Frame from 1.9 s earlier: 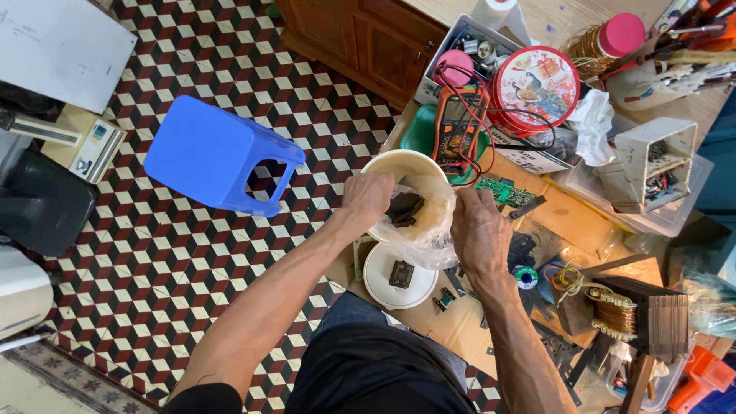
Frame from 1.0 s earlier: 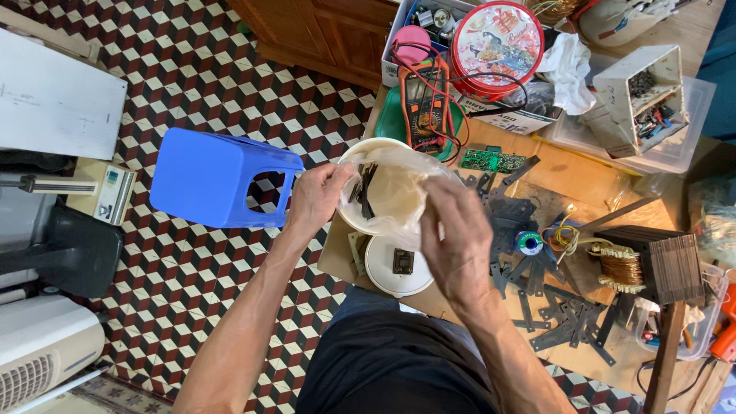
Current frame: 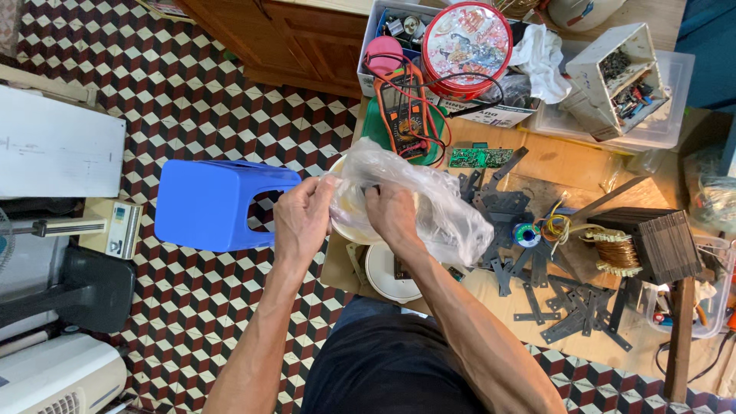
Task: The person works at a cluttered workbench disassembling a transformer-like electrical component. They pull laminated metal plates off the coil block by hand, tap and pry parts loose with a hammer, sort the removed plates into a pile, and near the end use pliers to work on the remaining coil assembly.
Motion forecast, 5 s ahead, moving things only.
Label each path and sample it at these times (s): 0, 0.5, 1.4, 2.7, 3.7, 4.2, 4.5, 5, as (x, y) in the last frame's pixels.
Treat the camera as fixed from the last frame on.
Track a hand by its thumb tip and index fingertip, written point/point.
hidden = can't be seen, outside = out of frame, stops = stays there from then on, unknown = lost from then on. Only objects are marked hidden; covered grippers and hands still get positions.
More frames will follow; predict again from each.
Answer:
clear plastic bag: (416, 201) (397, 183) (394, 200) (378, 197) stops
stack of dark E-shaped metal plates: (385, 189) (400, 183) (437, 232) (617, 336) (615, 313) (649, 322) (651, 321) (645, 320)
left hand: (331, 180)/(338, 191) (328, 196)/(328, 208) (323, 222)/(330, 225) (579, 333)/(580, 306) (536, 285)/(527, 279) (571, 288)/(562, 281) (580, 286)/(574, 273) (600, 303)/(577, 273)
right hand: (368, 186)/(370, 175) (403, 190)/(397, 183) (445, 248)/(435, 238) (627, 328)/(616, 300) (637, 292)/(634, 291) (674, 300)/(666, 303) (672, 296)/(661, 300) (662, 312)/(658, 298)

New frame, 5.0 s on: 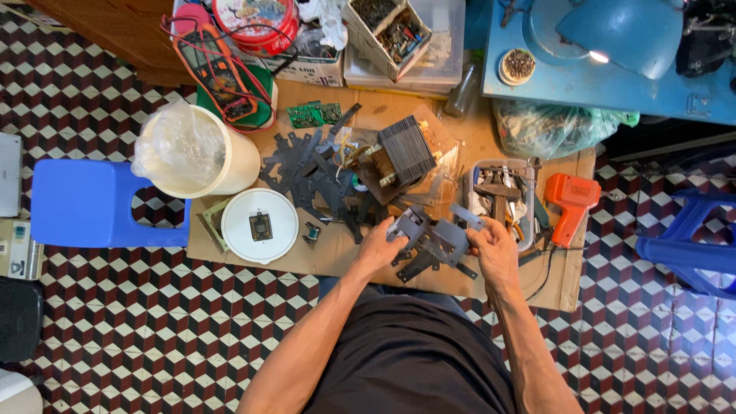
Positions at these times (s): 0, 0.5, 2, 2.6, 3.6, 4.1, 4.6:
stack of dark E-shaped metal plates: (440, 236) (423, 251) (474, 204) (478, 194) (457, 223) (469, 231) (478, 226)
transformer with laminated core and copper coil: (398, 155) (398, 155) (407, 167) (406, 164) (406, 179) (402, 169) (407, 173)
left hand: (415, 231)/(403, 210) (407, 245)/(413, 247) (410, 203)/(399, 132) (413, 202)/(391, 127) (408, 208)/(399, 135) (403, 192)/(393, 121) (397, 161)/(388, 140)
right hand: (470, 232)/(471, 222) (445, 255)/(445, 232) (477, 225)/(482, 218) (478, 214)/(484, 209) (456, 233)/(463, 228) (467, 244)/(473, 240) (476, 239)/(480, 239)

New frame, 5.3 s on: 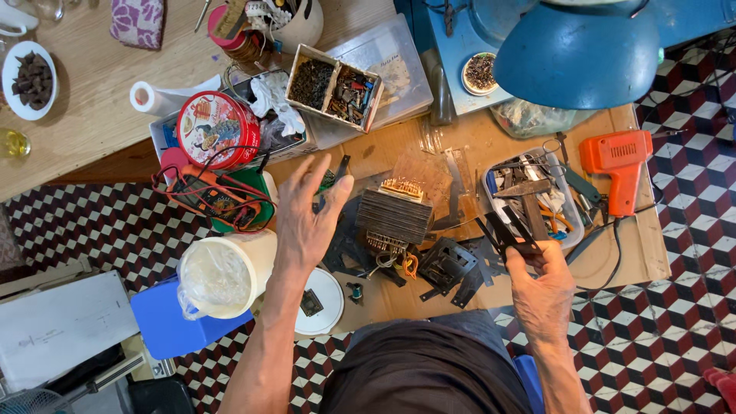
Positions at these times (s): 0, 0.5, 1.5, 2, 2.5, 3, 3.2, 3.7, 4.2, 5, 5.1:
stack of dark E-shaped metal plates: (507, 233) (483, 217) (424, 196) (409, 197) (398, 193) (393, 198) (390, 196) (387, 195) (387, 190) (400, 197) (400, 197)
left hand: (367, 196)/(333, 159) (388, 252)/(383, 189) (374, 238)/(384, 195) (377, 236)/(385, 198) (378, 237)/(386, 197) (378, 234)/(368, 211) stops
right hand: (510, 249)/(518, 246) (497, 242)/(503, 229) (440, 206)/(437, 191) (426, 205)/(422, 188) (418, 204)/(412, 186) (412, 211)/(402, 189) (411, 211)/(401, 185) (406, 208)/(395, 186) (416, 209)/(399, 183) (445, 217)/(429, 194) (445, 216)/(431, 195)

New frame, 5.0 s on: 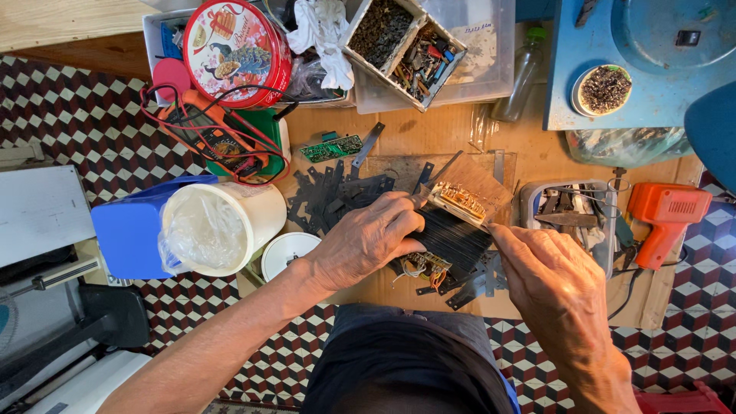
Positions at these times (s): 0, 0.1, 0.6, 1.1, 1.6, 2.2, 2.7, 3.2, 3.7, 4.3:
left hand: (419, 252)/(417, 226) (418, 251)/(416, 225) (419, 252)/(416, 225) (419, 254)/(415, 222) (427, 204)/(428, 184) (429, 204)/(426, 187) (402, 183)/(417, 179) (417, 201)/(411, 173) (438, 210)/(421, 178) (443, 207)/(428, 181)
right hand: (506, 255)/(498, 228) (505, 255)/(499, 228) (504, 257)/(498, 234) (503, 259)/(498, 232) (503, 257)/(503, 235) (505, 245)/(502, 236) (504, 245)/(503, 235) (509, 245)/(505, 236) (497, 247)/(501, 235) (496, 243)/(501, 228)

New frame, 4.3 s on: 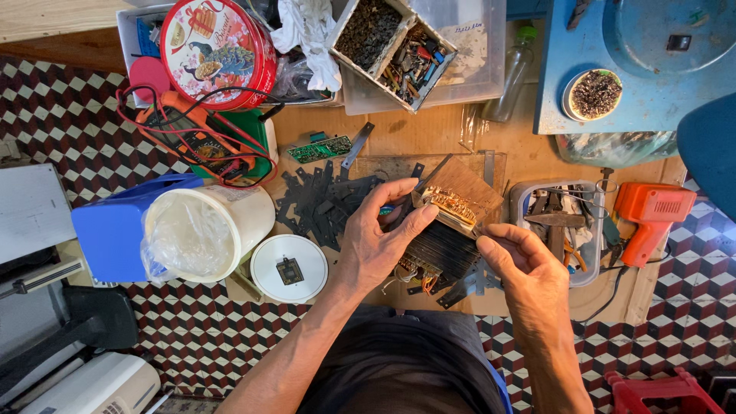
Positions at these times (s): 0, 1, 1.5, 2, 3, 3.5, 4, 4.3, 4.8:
stack of dark E-shaped metal plates: (450, 223) (437, 233) (439, 238) (437, 233) (443, 236) (447, 232) (449, 220) (444, 215) (443, 215)
left hand: (432, 213)/(417, 185) (403, 229)/(398, 203) (403, 225)/(399, 208) (405, 222)/(396, 203) (416, 231)/(406, 214) (428, 231)/(394, 193) (421, 225)/(405, 193) stops
right hand: (484, 246)/(490, 230) (485, 269)/(476, 250) (473, 270)/(477, 251) (462, 260)/(472, 254) (476, 267)/(488, 259) (483, 266)/(493, 256) (488, 252)/(502, 240) (476, 237)/(489, 234) (474, 236)/(486, 239)

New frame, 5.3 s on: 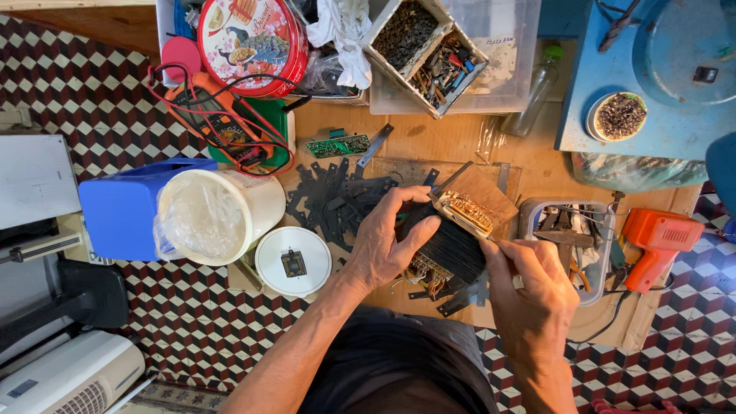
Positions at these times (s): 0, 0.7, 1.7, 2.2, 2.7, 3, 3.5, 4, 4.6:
transformer with laminated core and copper coil: (449, 244) (453, 249) (450, 251) (449, 249) (451, 234) (450, 228) (457, 229) (456, 233) (459, 228)
left hand: (433, 223)/(423, 197) (445, 217)/(436, 195) (445, 220)/(433, 199) (447, 213)/(432, 185) (406, 201)/(411, 183) (417, 205)/(421, 181) (428, 206)/(430, 176) (411, 208)/(432, 172) (417, 226)/(445, 182)
right hand: (490, 250)/(501, 249) (496, 259)/(500, 250) (489, 260)/(497, 250) (491, 249)/(497, 245) (522, 250)/(500, 246) (500, 239)/(483, 230) (512, 249)/(494, 233) (466, 272)/(503, 223) (472, 262)/(504, 218)

